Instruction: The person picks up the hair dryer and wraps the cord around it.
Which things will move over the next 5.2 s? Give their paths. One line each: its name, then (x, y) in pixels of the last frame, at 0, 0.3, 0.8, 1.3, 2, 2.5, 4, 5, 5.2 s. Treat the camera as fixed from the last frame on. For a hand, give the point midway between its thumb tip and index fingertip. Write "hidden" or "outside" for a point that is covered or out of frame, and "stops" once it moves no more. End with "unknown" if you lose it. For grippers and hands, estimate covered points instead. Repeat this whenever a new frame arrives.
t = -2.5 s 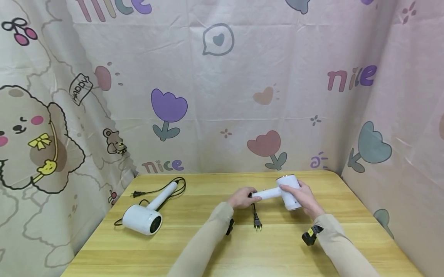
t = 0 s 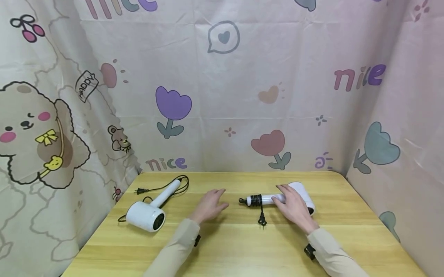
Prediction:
white hair dryer with black cord: (154, 205) (154, 205) (154, 205) (155, 204) (158, 206) (158, 204) (198, 173) (204, 175) (205, 177)
left hand: (222, 199) (203, 202) (168, 205) (148, 203) (142, 203) (140, 202) (180, 175) (186, 171) (187, 173)
right hand: (273, 193) (274, 195) (276, 200) (271, 199) (268, 202) (266, 202) (237, 177) stops

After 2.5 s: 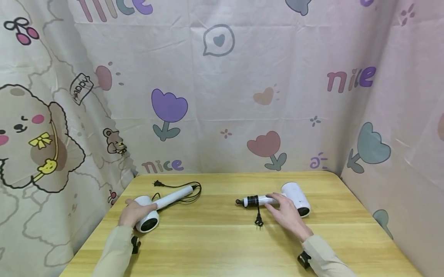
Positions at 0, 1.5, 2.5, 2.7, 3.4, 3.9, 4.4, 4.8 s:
white hair dryer with black cord: (154, 206) (195, 174) (201, 176) (202, 179) (205, 180) (206, 176) (204, 176) (204, 181)
left hand: (136, 205) (177, 176) (183, 172) (184, 174) (185, 178) stops
right hand: (263, 202) (233, 177) (237, 174) (236, 175) (238, 177) (242, 170) (239, 175) (239, 179)

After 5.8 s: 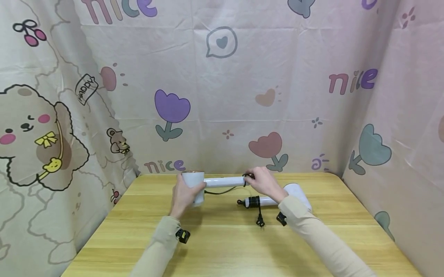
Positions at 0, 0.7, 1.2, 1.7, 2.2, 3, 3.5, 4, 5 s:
white hair dryer with black cord: (207, 183) (209, 182) (207, 176) (203, 176) (208, 180) (210, 186) (208, 180) (209, 176) (202, 172)
right hand: (240, 179) (240, 177) (243, 174) (243, 180) (255, 180) (259, 172) (256, 172) (249, 174) (243, 173)

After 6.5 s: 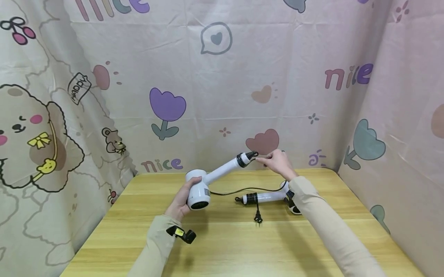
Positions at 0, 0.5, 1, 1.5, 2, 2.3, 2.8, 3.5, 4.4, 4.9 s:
white hair dryer with black cord: (209, 179) (211, 184) (213, 184) (209, 175) (206, 176) (206, 177) (209, 177) (219, 187) (214, 186) (210, 178)
left hand: (196, 181) (198, 181) (198, 179) (192, 173) (190, 175) (191, 177) (196, 177) (206, 189) (200, 182) (192, 177)
right hand: (256, 163) (256, 159) (250, 162) (247, 167) (246, 172) (247, 174) (250, 180) (256, 167) (247, 166) (244, 168)

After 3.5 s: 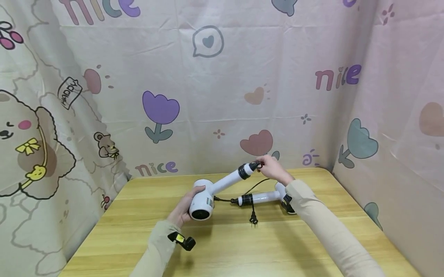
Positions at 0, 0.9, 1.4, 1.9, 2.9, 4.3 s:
white hair dryer with black cord: (214, 189) (208, 188) (205, 180) (202, 178) (202, 177) (216, 192)
left hand: (201, 191) (194, 185) (187, 179) (185, 178) (186, 179) (203, 188)
right hand: (250, 168) (241, 167) (238, 169) (239, 174) (237, 180) (251, 166)

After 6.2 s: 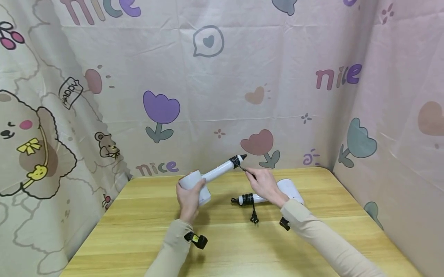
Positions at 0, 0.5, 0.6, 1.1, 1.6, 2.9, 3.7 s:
white hair dryer with black cord: (206, 178) (205, 178) (205, 178) (208, 180) (211, 188) (209, 183) (206, 180)
left hand: (190, 179) (191, 182) (192, 181) (196, 183) (199, 189) (192, 181) (188, 179)
right hand: (241, 172) (241, 174) (241, 175) (245, 169) (247, 164) (241, 165) (236, 168)

